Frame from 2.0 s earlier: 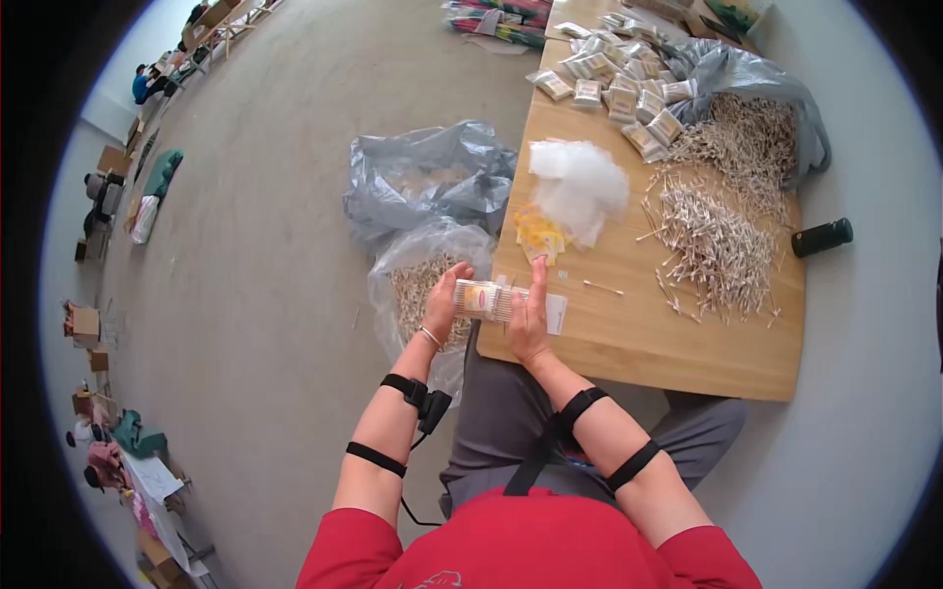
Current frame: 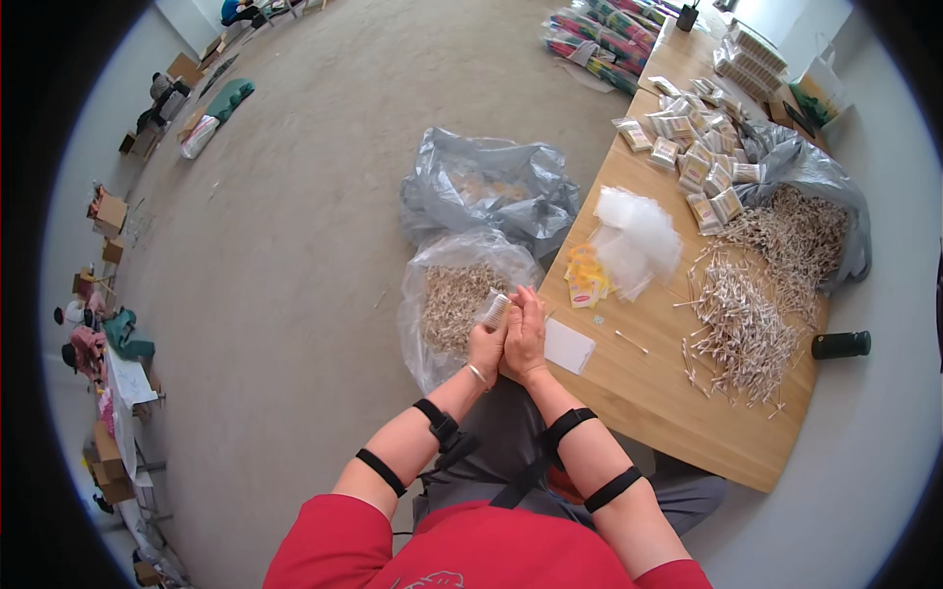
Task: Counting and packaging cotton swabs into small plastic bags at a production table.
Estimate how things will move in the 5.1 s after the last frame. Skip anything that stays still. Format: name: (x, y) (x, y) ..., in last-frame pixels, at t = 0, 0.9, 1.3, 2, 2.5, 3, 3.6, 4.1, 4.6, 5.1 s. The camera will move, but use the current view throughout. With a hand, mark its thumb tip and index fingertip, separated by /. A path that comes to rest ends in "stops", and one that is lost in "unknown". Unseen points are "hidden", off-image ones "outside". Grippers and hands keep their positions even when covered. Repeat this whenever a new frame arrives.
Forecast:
filled packet of cotton swabs: (497, 311) (507, 312) (496, 311) (508, 310) (485, 297) (504, 311) (594, 447) (614, 429) (611, 422) (624, 422)
left hand: (509, 312)/(511, 310) (507, 292)/(508, 303) (496, 310)/(501, 312) (509, 298)/(510, 311) (495, 294)/(490, 301) (510, 304)/(510, 308) (608, 444)/(615, 439) (620, 440)/(623, 437) (615, 436)/(617, 437) (622, 432)/(617, 427)
right hand: (513, 308)/(518, 286) (516, 311)/(520, 286) (514, 307)/(517, 288) (520, 307)/(528, 286) (495, 305)/(513, 278) (538, 298)/(527, 280) (591, 415)/(600, 404) (625, 435)/(633, 425) (625, 432)/(632, 429) (638, 439)/(648, 433)

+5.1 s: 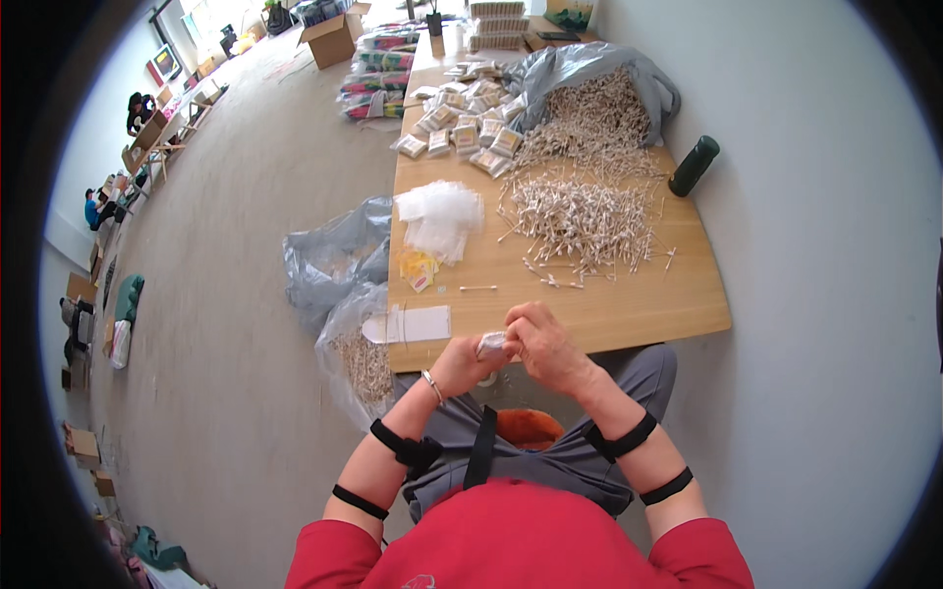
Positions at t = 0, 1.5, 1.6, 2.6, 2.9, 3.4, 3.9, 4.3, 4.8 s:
left hand: (506, 357)/(503, 357) (509, 367)/(516, 354) (509, 366)/(516, 352) (502, 347)/(501, 346) (499, 340)/(497, 339) (495, 341)/(493, 344) (491, 348)/(494, 341) (491, 350)/(494, 343) (495, 348)/(492, 335)

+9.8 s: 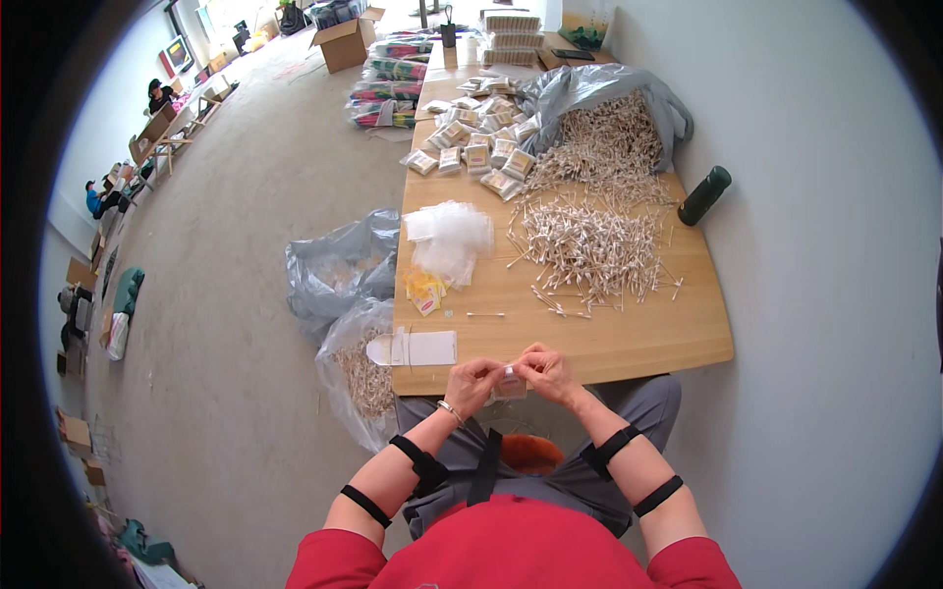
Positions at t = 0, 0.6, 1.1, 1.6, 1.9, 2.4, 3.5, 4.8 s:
filled packet of cotton swabs: (510, 384) (493, 403) (482, 398) (485, 398) (487, 343) (485, 111) hidden hidden
small empty clear plastic bag: hidden hidden hidden hidden hidden hidden (450, 301) (386, 342)
left hand: (500, 371)/(499, 366) (486, 382)/(484, 384) (475, 376)/(473, 378) (474, 371)/(477, 376) (452, 356)/(455, 360) (456, 363)/(456, 363) (458, 357)/(451, 353) (390, 353)/(387, 351)
right hand: (516, 368)/(515, 366) (499, 392)/(500, 388) (485, 383)/(493, 380) (490, 384)/(495, 379) (493, 324)/(498, 328) (496, 259)/(496, 237) (471, 305)/(478, 291) (402, 357)/(399, 336)

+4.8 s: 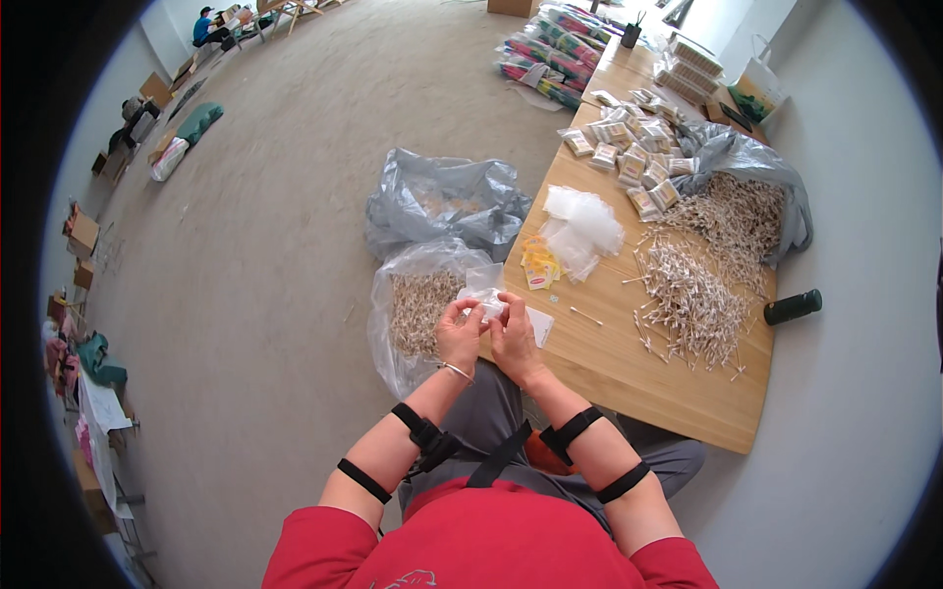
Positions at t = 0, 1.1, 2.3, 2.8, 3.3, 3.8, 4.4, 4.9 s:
small empty clear plastic bag: (483, 296) (459, 293) (451, 295) (450, 296) (453, 301) (464, 299) stops
single cotton swab: (586, 317) (586, 317) (586, 317) (586, 317) (586, 317) (586, 317) (595, 348) (596, 347)
small bunch of loose cotton swabs: hidden hidden hidden hidden hidden hidden (694, 352) (648, 321)
left hand: (480, 308)/(478, 304) (466, 314)/(449, 311) (467, 310)/(459, 309) (465, 313)/(465, 321) (466, 317)/(465, 323) (500, 324)/(490, 302) (588, 353)/(587, 348) (589, 351)/(589, 346)
right hand: (493, 318)/(502, 297) (480, 305)/(480, 307) (479, 289)/(481, 288) (481, 290)/(481, 289) (482, 292)/(484, 292) (585, 317)/(587, 309) (699, 345)/(719, 348) (624, 329)/(650, 314)

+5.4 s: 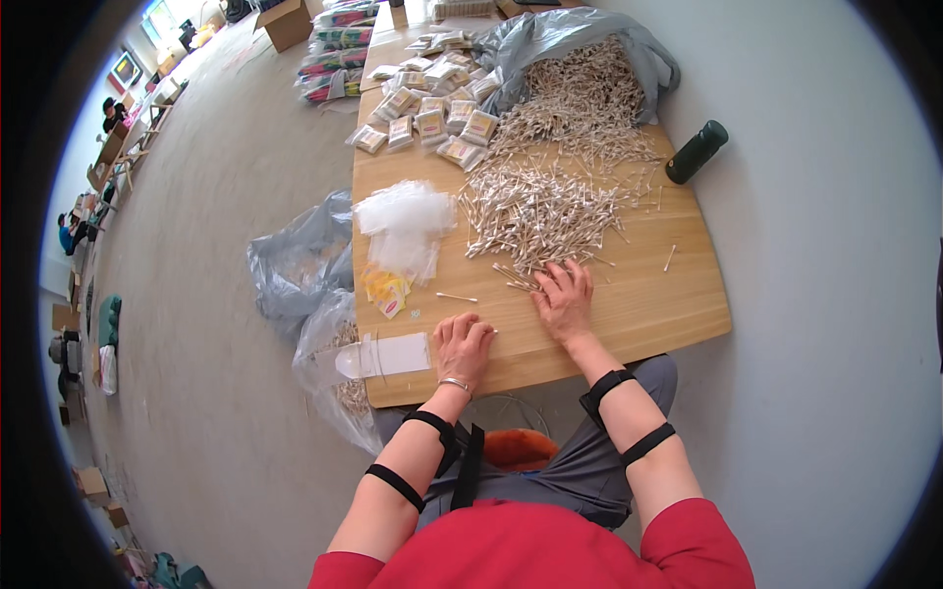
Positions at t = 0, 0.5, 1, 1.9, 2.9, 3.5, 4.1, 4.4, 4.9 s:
small bunch of loose cotton swabs: (548, 278) (533, 306) (542, 302) (537, 309) (533, 308) (541, 311) (541, 311) (541, 303) (546, 304)
left hand: (491, 334)/(486, 331) (484, 329)/(461, 298) (439, 323)/(443, 310) (481, 339)/(479, 334) (466, 324)/(462, 317) (468, 312)/(474, 309) (479, 343)/(486, 350) (508, 406)/(512, 394) (477, 348)/(468, 320)
right hand: (535, 293)/(538, 273) (519, 316)/(517, 307) (527, 308)/(531, 300) (515, 312)/(518, 307) (500, 320)/(507, 314) (491, 338)/(497, 332) (495, 337)/(493, 334) (525, 325)/(526, 323) (501, 323)/(494, 316)

